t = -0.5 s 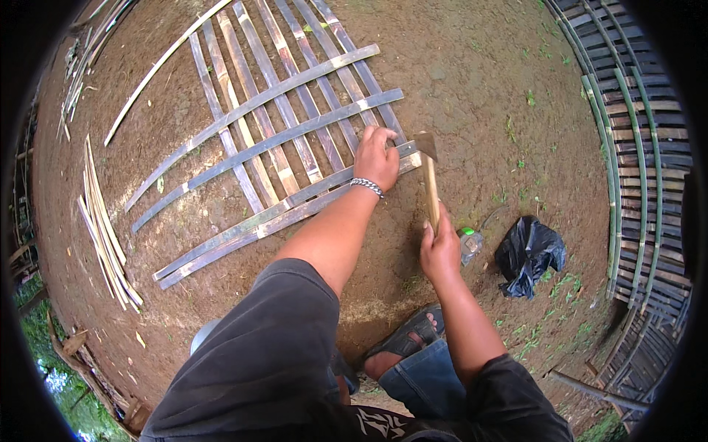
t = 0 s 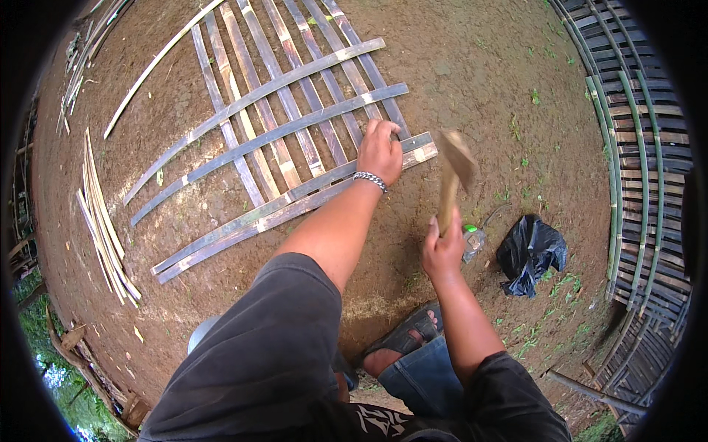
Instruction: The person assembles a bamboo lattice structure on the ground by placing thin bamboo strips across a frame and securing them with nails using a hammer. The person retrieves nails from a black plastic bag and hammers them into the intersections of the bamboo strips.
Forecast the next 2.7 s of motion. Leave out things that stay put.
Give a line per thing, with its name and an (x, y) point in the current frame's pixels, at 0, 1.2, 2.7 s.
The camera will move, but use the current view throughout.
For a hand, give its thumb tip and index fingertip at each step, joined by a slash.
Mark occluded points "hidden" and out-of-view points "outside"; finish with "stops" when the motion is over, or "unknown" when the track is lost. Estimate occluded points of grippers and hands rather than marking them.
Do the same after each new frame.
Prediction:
wooden-handled hammer: (451, 183) (454, 184) (511, 266)
right hand: (430, 221)/(446, 196) (430, 218)/(447, 198) (514, 305)/(524, 286)

